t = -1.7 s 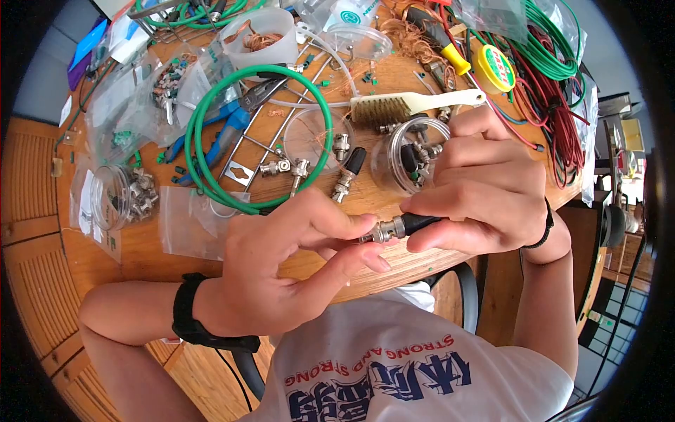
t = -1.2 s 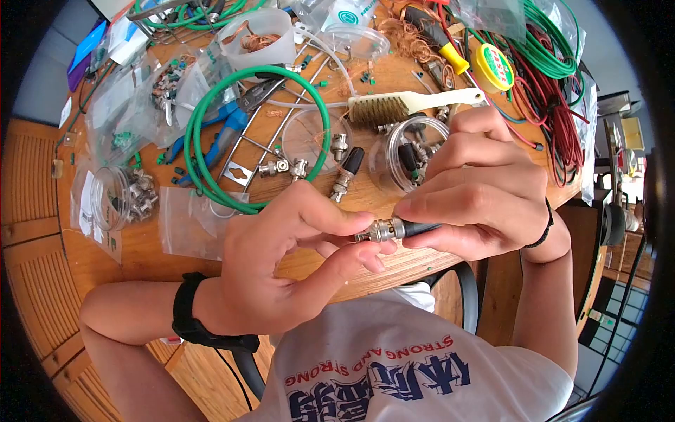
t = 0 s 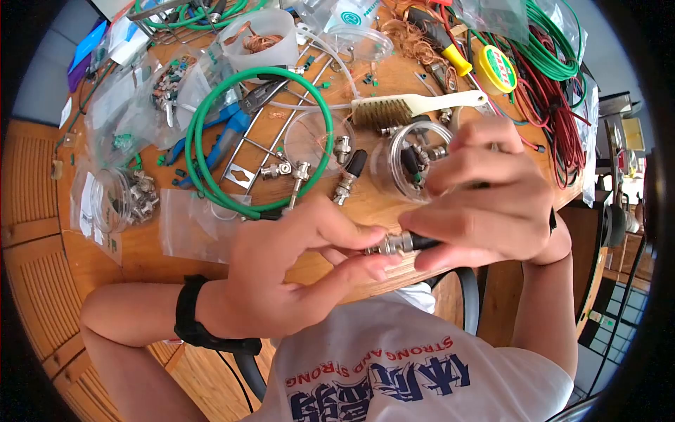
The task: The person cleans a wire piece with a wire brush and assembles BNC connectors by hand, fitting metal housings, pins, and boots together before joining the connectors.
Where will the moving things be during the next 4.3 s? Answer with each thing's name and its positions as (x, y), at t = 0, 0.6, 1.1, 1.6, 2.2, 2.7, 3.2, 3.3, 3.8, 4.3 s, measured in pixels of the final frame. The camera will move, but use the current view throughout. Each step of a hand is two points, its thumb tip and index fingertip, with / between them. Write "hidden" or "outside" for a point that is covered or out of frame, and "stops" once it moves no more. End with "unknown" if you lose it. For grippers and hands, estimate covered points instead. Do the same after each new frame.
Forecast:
BNC connector with black boot: (406, 243) (411, 270) (409, 284) (404, 248) (404, 244) (401, 241) (401, 242) (406, 250) (402, 247) (388, 240)
left hand: (363, 261)/(361, 239) (381, 292)/(367, 289) (384, 306)/(375, 286) (379, 271)/(359, 257) (360, 252)/(365, 240) (359, 257)/(372, 226) (365, 259)/(376, 230) (368, 262)/(378, 236) (373, 268)/(384, 248) (365, 256)/(376, 236)
right hand: (408, 277)/(416, 221) (413, 297)/(425, 252) (410, 311)/(421, 264) (406, 271)/(408, 218) (406, 275)/(413, 216) (402, 258)/(415, 220) (408, 270)/(427, 219) (413, 279)/(430, 226) (442, 183)/(447, 156) (420, 152)/(420, 141)

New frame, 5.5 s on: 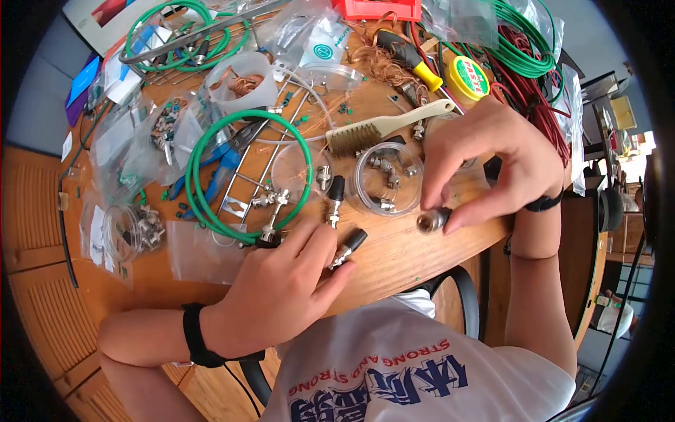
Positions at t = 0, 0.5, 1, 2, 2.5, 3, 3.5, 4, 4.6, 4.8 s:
BNC connector with black boot: (348, 248) (360, 238) (360, 238) (360, 238) (360, 238) (360, 238) (360, 238) (360, 238) hidden hidden
BNC connector with black boot and green cable stub: (433, 220) (417, 286) (380, 293) (370, 272) (362, 256) (378, 270) (377, 271) (376, 272) (373, 262) (371, 253)
wire brush with cream handle: (388, 124) (388, 124) (388, 124) (397, 97) (436, 46) (446, 61) stops
small metal BNC adapter with pin: hidden hidden hidden hidden hidden hidden hidden hidden (403, 81) (415, 106)
left hand: (344, 268)/(320, 264) (366, 298)/(321, 304) (376, 312)/(378, 286) (362, 286)/(377, 263) (357, 275)/(370, 238) (372, 292)/(365, 264) (369, 292)/(364, 267) (370, 291)/(366, 268) (361, 283)/(364, 257) (354, 270)/(366, 251)
right hand: (445, 231)/(436, 204) (430, 288)/(422, 272) (420, 295)/(411, 281) (424, 103)/(425, 89) (459, 65)/(467, 64) (429, 93)/(430, 80) (424, 86)/(425, 70) (394, 93)/(371, 74) (415, 85)/(407, 63) (422, 118)/(420, 92)

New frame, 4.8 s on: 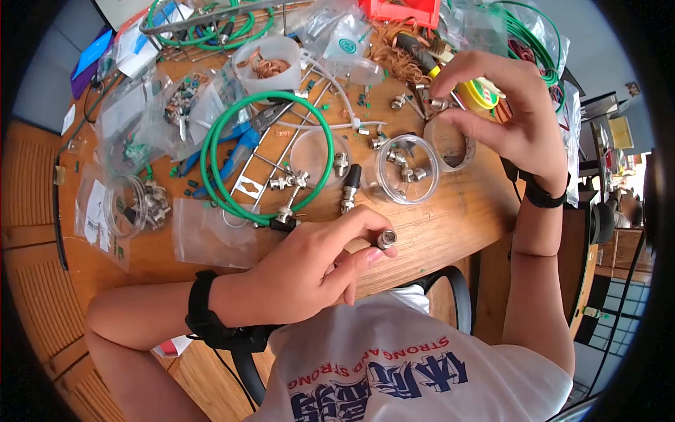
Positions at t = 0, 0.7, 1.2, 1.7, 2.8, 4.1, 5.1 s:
BNC connector with black boot and green cable stub: (385, 241) (387, 246) (385, 248) (369, 243) (362, 234) (375, 249) (334, 223)
small metal BNC adapter with pin: (439, 103) (400, 237) (405, 236) (400, 231) (403, 218) (409, 233) hidden
left hand: (367, 256)/(380, 238) (369, 253)/(390, 234) (373, 260)/(386, 235) (362, 254)/(370, 222) (357, 248)/(357, 213) (364, 263)/(364, 233) (335, 247)/(332, 224)
right hand: (444, 115)/(445, 92) (412, 246)/(412, 232) (409, 245)/(410, 227) (403, 252)/(409, 220) (409, 222)/(417, 207) (407, 259)/(413, 215) (421, 118)/(420, 101)

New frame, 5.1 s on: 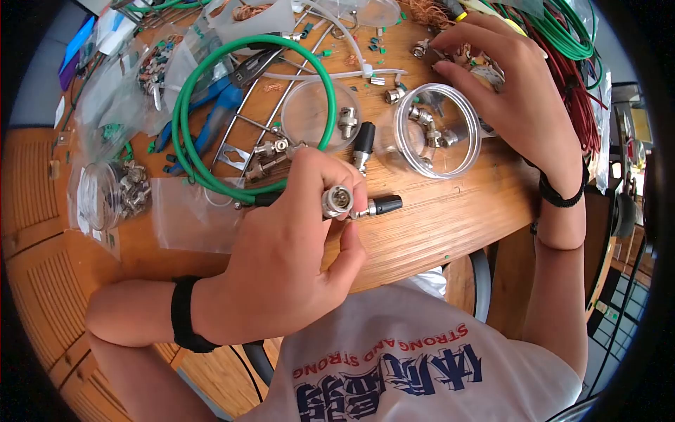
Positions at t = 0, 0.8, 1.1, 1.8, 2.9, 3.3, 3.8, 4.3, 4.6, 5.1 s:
BNC connector with black boot and green cable stub: (337, 200) (346, 204) (347, 205) (360, 235) (347, 227) (333, 231) (421, 331) hidden hidden hidden
small metal BNC adapter with pin: hidden hidden hidden hidden (496, 90) (471, 44) hidden hidden hidden hidden
left hand: (341, 229)/(333, 204) (345, 216)/(339, 203) (349, 217)/(340, 203) (373, 234)/(357, 228) (380, 247)/(353, 228) (377, 247)/(349, 237) (438, 333)/(427, 341) (565, 378)/(575, 365) (565, 364)/(559, 349) (563, 372)/(553, 356)
right hand: (451, 68)/(448, 46) (450, 78)/(452, 61) (453, 73)/(452, 57) (455, 69)/(449, 56) (486, 113)/(523, 86) (469, 64)/(478, 33) (468, 19)/(470, 7) unknown

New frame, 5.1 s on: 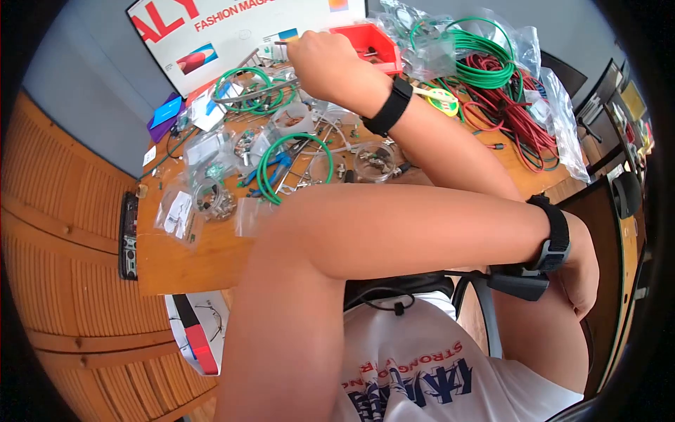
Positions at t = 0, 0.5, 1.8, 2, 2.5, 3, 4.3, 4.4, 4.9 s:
BNC connector with black boot and green cable stub: hidden hidden hidden hidden (373, 228) (370, 218) (380, 219) (381, 221) (372, 214)
metal BNC adapter: hidden hidden hidden (245, 136) (302, 127) (359, 151) (380, 184) (380, 184) (377, 191)
left hand: (550, 298)/(543, 301) (544, 201)/(537, 201) (382, 240)/(374, 257) (381, 241)/(368, 255) (380, 234)/(360, 251) (379, 223)/(365, 240) (382, 227)/(387, 211) (383, 229)/(387, 212) (383, 218)/(387, 206)
right hand: (308, 65)/(306, 62) (314, 63)/(318, 56) (240, 147)/(253, 138) (241, 137)/(252, 140) (307, 128)/(295, 114) (365, 156)/(349, 146) (386, 193)/(378, 177) (385, 195)/(378, 180) (385, 200)/(380, 185)

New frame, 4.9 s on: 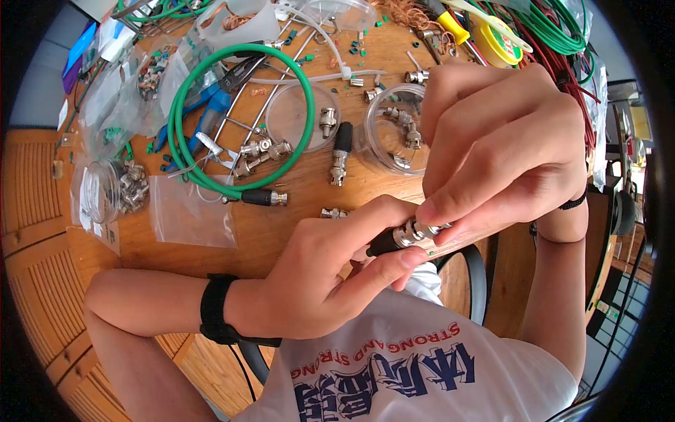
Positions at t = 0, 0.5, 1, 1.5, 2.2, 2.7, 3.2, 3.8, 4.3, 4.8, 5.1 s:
BNC connector with black boot and green cable stub: (393, 238) (383, 240) (397, 238) (394, 237) (395, 238) (391, 225) stops
metal BNC adapter: (427, 226) (422, 218) (460, 67) (428, 48) (397, 34) stops
metal BNC plug housing: (417, 76) (417, 76) (417, 76) (417, 76) (435, 72) (449, 47) (444, 125) (457, 41) hidden hidden hidden
metal BNC elbow adapter: (373, 94) (373, 94) (373, 94) (373, 94) (373, 94) (373, 94) (373, 94) (373, 94) (434, 66) (467, 36) (513, 9)
left hand: (415, 258)/(422, 224) (405, 253)/(405, 218) (402, 253)/(413, 239) (405, 252)/(407, 245) (406, 251)/(411, 245) (390, 231)/(396, 239) (388, 229)/(397, 236) (388, 230)/(395, 238) (383, 238)/(394, 242) (387, 232)/(396, 239) (390, 234)/(398, 240)
right hand: (440, 254)/(439, 217) (428, 251)/(426, 199) (464, 106)/(459, 66) (448, 60)/(441, 41) (448, 75)/(451, 68) (445, 69)/(442, 49) (448, 145)/(443, 115) (442, 59)/(436, 43) (431, 81)/(419, 67) (449, 74)/(431, 45) (474, 45)/(452, 16)

